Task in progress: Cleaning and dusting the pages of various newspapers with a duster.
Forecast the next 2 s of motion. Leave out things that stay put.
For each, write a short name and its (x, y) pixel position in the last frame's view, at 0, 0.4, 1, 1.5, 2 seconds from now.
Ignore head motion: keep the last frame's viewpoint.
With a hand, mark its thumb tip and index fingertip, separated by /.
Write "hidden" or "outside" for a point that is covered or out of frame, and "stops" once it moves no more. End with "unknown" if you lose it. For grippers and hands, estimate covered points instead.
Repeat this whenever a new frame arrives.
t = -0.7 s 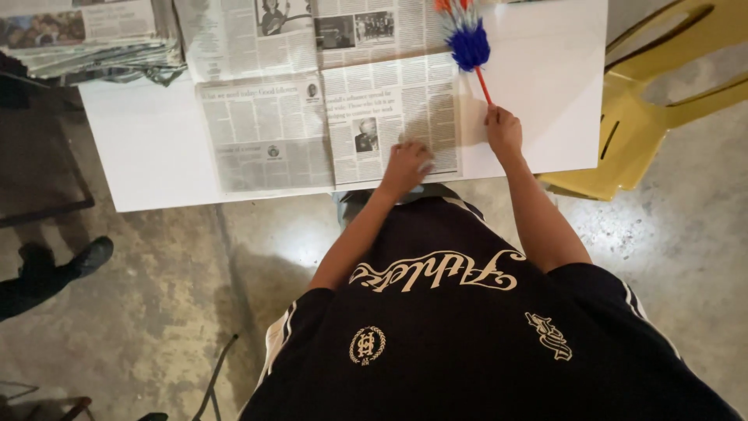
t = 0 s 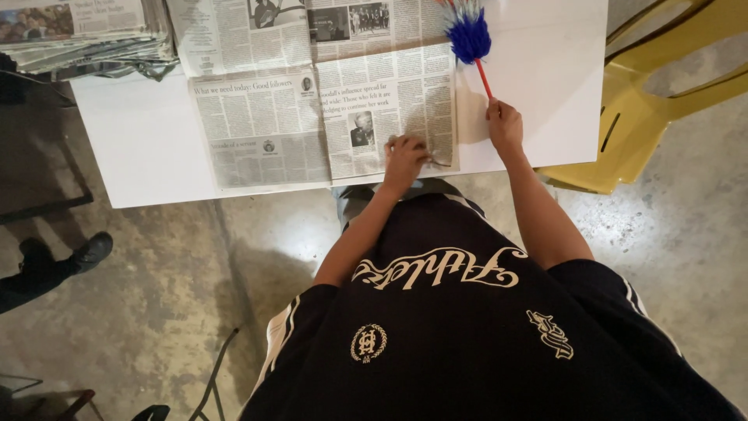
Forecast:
multicolored feather duster: (466, 32) (509, 17) (401, 64) (373, 67) (357, 88)
open newspaper: (318, 77) (334, 77) (348, 85) (364, 84) (377, 82)
left hand: (428, 159)/(427, 157) (344, 116)/(339, 110) (245, 167)/(244, 161) (249, 174)/(252, 167) (262, 175)/(270, 174)
right hand: (494, 97)/(490, 120) (499, 99)/(490, 122) (469, 114)/(474, 119) (444, 116)/(449, 118) (436, 108)/(441, 109)

